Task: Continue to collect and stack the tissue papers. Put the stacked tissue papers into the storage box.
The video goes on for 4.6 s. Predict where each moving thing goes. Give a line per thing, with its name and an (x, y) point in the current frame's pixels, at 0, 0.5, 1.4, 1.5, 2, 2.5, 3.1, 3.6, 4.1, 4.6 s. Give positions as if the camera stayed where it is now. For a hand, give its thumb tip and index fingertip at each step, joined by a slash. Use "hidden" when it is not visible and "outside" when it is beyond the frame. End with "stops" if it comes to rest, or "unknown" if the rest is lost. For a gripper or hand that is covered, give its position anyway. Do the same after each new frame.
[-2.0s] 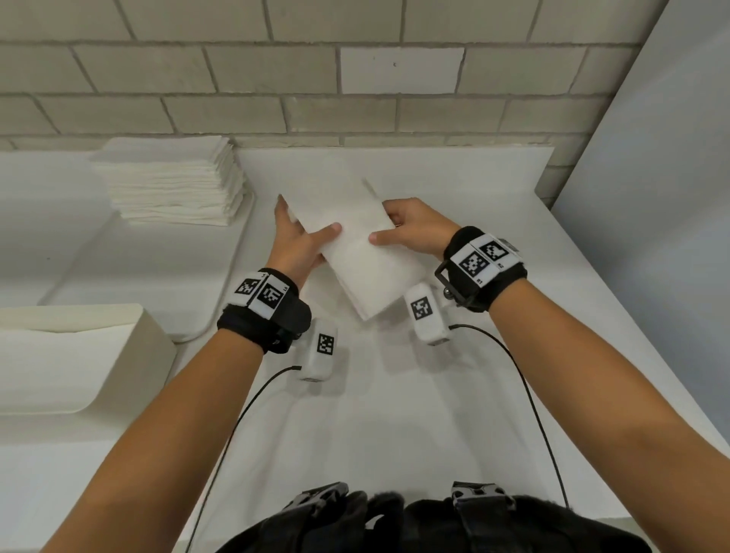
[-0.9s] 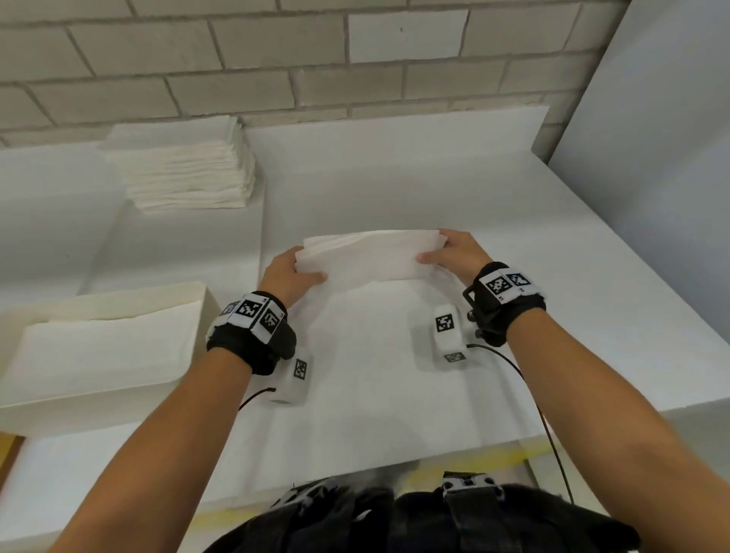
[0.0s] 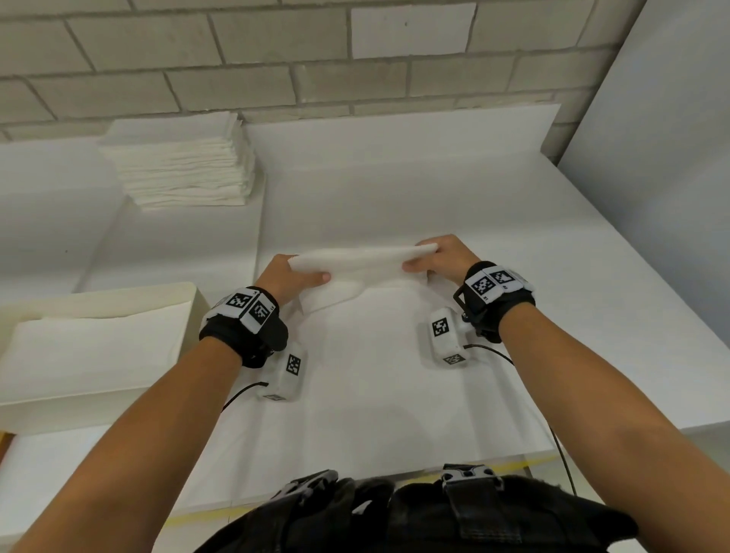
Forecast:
thin stack of white tissues: (362, 267) (364, 249) (366, 203) (367, 223) (350, 206) (381, 164) (186, 106) (120, 284) (106, 340) (125, 340)
left hand: (329, 276)/(325, 262) (329, 265)/(330, 255) (346, 211)/(340, 189) (348, 224)/(341, 205) (326, 214)/(324, 194) (332, 179)/(293, 164) (118, 128)/(188, 163) (36, 299)/(45, 248) (5, 342)/(26, 325) (4, 330)/(26, 314)
right hand: (404, 269)/(408, 262) (403, 255)/(398, 238) (381, 209)/(379, 187) (383, 227)/(381, 203) (383, 176)/(391, 180) (379, 156)/(376, 150) (195, 85)/(184, 75) (149, 266)/(167, 232) (132, 322)/(142, 303) (155, 314)/(162, 297)

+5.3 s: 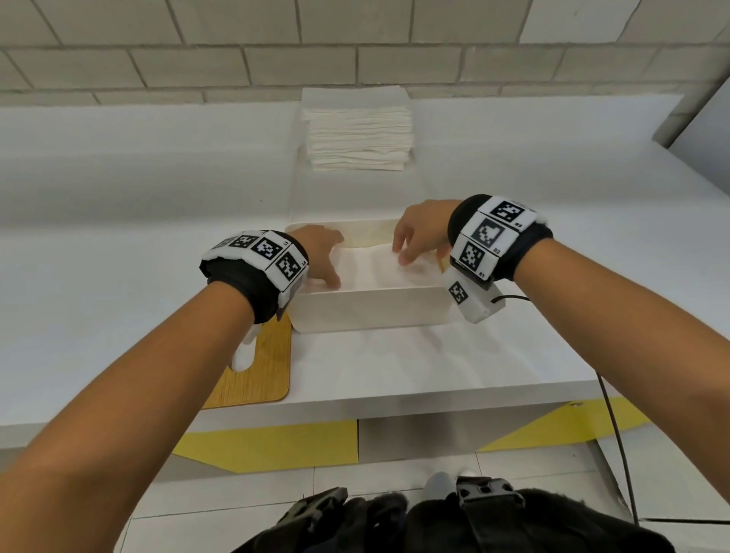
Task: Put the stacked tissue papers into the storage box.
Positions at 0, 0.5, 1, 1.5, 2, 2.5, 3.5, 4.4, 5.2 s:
thin stack of white tissues: (368, 268) (365, 286) stops
thick stack of white tissues: (357, 108) (357, 108) (357, 108) (357, 108) (357, 108) (357, 108) (361, 105) (362, 102) (337, 44)
left hand: (339, 282)/(339, 236) (342, 211)/(340, 201) (379, 118)/(376, 118) (354, 119)/(346, 105) (350, 119)/(350, 104) (346, 111)/(348, 105) (345, 112)/(352, 95) (350, 101)/(352, 95) (349, 49)/(348, 54)
right hand: (398, 258)/(396, 247) (399, 204)/(391, 205) (439, 145)/(433, 153) (394, 134)/(389, 110) (388, 128)/(378, 106) (385, 115)/(376, 99) (370, 122)/(367, 104) (374, 110)/(366, 97) (364, 75)/(365, 53)

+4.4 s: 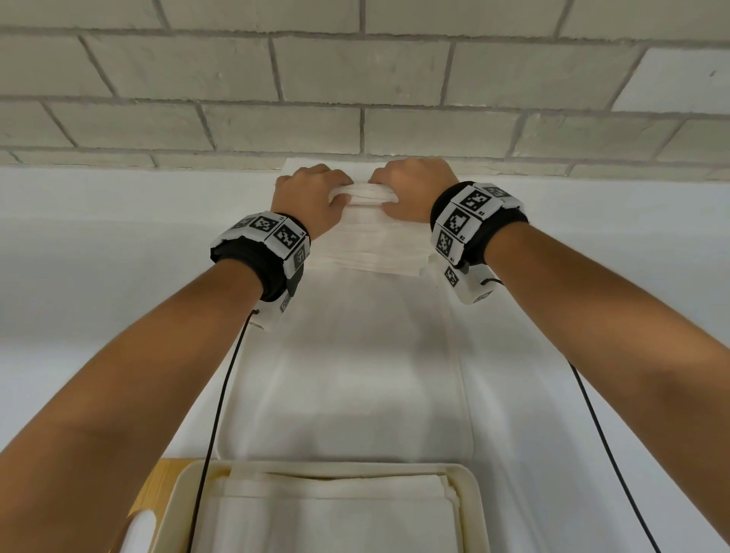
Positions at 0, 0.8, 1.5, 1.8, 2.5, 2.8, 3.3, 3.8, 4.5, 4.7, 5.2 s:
thick stack of white tissues: (363, 187) (318, 124) (360, 195) (349, 281) (356, 311) (361, 303) (357, 271) (364, 297) (363, 301) (364, 307) (363, 327)
left hand: (345, 189)/(349, 175) (336, 132)/(337, 135) (304, 232)/(295, 190) (288, 305)/(289, 267) (303, 331)/(287, 274) (319, 340)/(297, 277) (326, 259)/(323, 201) (351, 314)/(347, 255) (359, 289)/(354, 246) (362, 289)/(364, 254) (360, 282)/(365, 250)
right hand: (380, 201)/(371, 178) (355, 180)/(364, 135) (429, 222)/(428, 181) (411, 295)/(416, 252) (400, 325)/(419, 274) (395, 326)/(428, 269) (357, 298)/(365, 202) (362, 318)/(370, 256) (350, 258)/(361, 167) (350, 260)/(366, 165) (343, 274)/(404, 136)

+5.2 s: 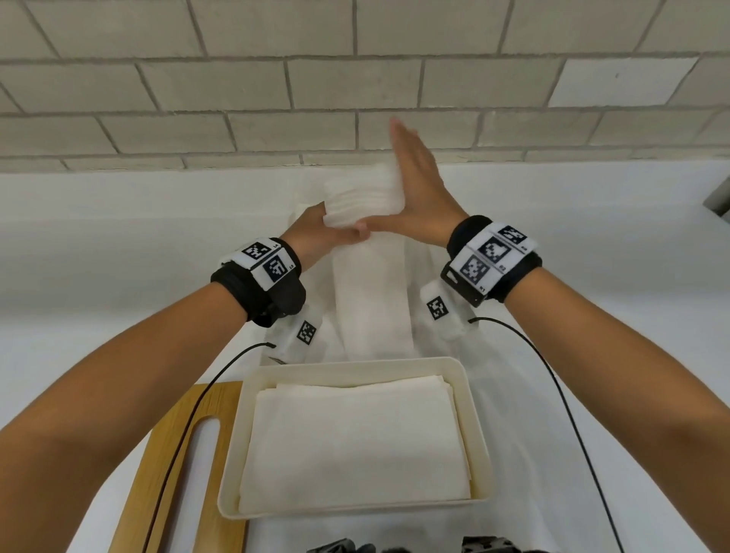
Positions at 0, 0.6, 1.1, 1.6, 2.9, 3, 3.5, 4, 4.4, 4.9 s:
thick stack of white tissues: (370, 271) (350, 264) (368, 277) (371, 274) (360, 277) (362, 277) (364, 279) (365, 277) (362, 234) (344, 235)
left hand: (367, 233)/(368, 212) (336, 278)/(331, 211) (336, 289)/(337, 245) (328, 274)/(328, 251) (315, 306)/(315, 273) (314, 299)/(318, 273) (322, 316)/(309, 283) (324, 302)/(326, 274) (309, 247)/(312, 228) (268, 245)/(261, 247)
right hand: (355, 222)/(393, 122) (365, 272)/(355, 246) (411, 294)/(403, 258) (411, 293)/(415, 253) (401, 293)/(396, 265) (406, 291)/(401, 263) (408, 302)/(410, 272) (403, 300)/(404, 269) (411, 254)/(410, 230) (421, 262)/(409, 250)

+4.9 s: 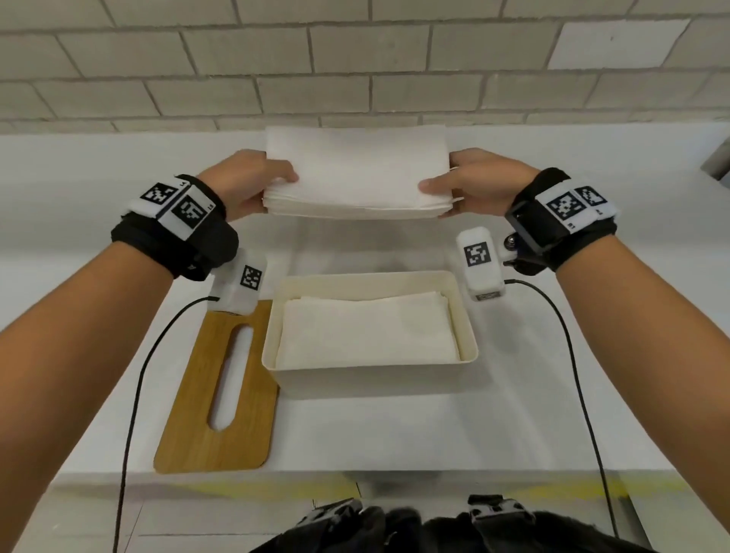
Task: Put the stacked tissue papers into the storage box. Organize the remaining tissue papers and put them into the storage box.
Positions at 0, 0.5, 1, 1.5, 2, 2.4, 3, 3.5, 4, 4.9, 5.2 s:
thick stack of white tissues: (358, 172) (370, 280) (373, 315) (364, 323) stops
loose stack of white tissues: (372, 159) (372, 159) (372, 159) (372, 159) (372, 159) (372, 159) (372, 159) (383, 157) (383, 148) (379, 121) (373, 90)
left hand: (297, 172)/(291, 171) (310, 292)/(281, 248) (316, 321)/(315, 307) (337, 357)/(342, 307) (335, 304)/(333, 263) (309, 188)/(293, 171) (356, 161)/(356, 143) (367, 168)/(367, 147) (366, 151)/(364, 138) (365, 117)/(367, 103) (363, 111)/(345, 103)
right hand: (421, 188)/(413, 182) (434, 296)/(440, 265) (421, 339)/(427, 296) (379, 360)/(366, 311) (417, 306)/(416, 282) (446, 201)/(447, 195) (406, 161)/(398, 139) (409, 148)/(402, 146) (409, 131)/(402, 131) (391, 118)/(391, 114) (403, 89)/(404, 88)

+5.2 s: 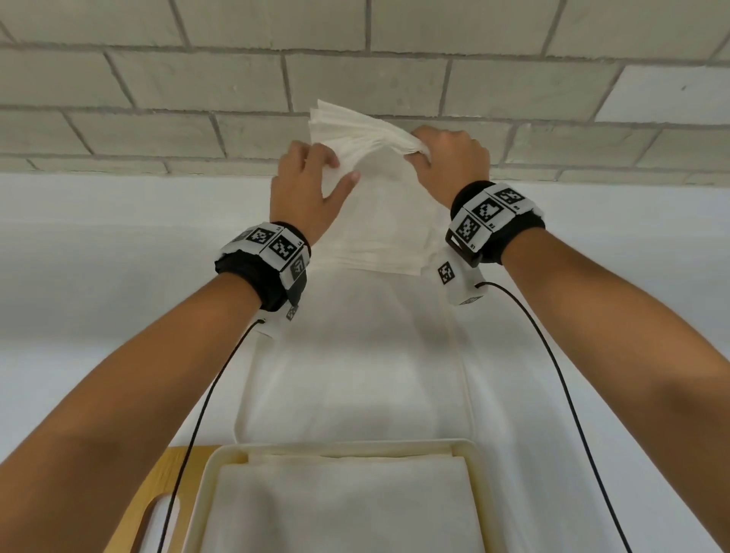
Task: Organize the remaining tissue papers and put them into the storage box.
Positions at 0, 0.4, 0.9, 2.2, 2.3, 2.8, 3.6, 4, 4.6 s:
loose stack of white tissues: (368, 143) (361, 199) (364, 134) (343, 239) (349, 246) (361, 271) (420, 152) (384, 215) (368, 258)
left hand: (353, 174)/(330, 159) (332, 221)/(299, 200) (310, 123)/(318, 152) (290, 165)/(314, 207) (317, 172)/(320, 218) (342, 214)/(342, 225) (330, 215)/(314, 206) (341, 233)/(339, 158) (331, 238)/(244, 143)
right hand: (409, 144)/(410, 140) (387, 193)/(395, 179) (405, 126)/(408, 132) (385, 246)/(383, 194) (382, 256)/(370, 174) (388, 275)/(373, 221) (443, 158)/(429, 133) (398, 215)/(383, 203) (394, 257)/(382, 219)

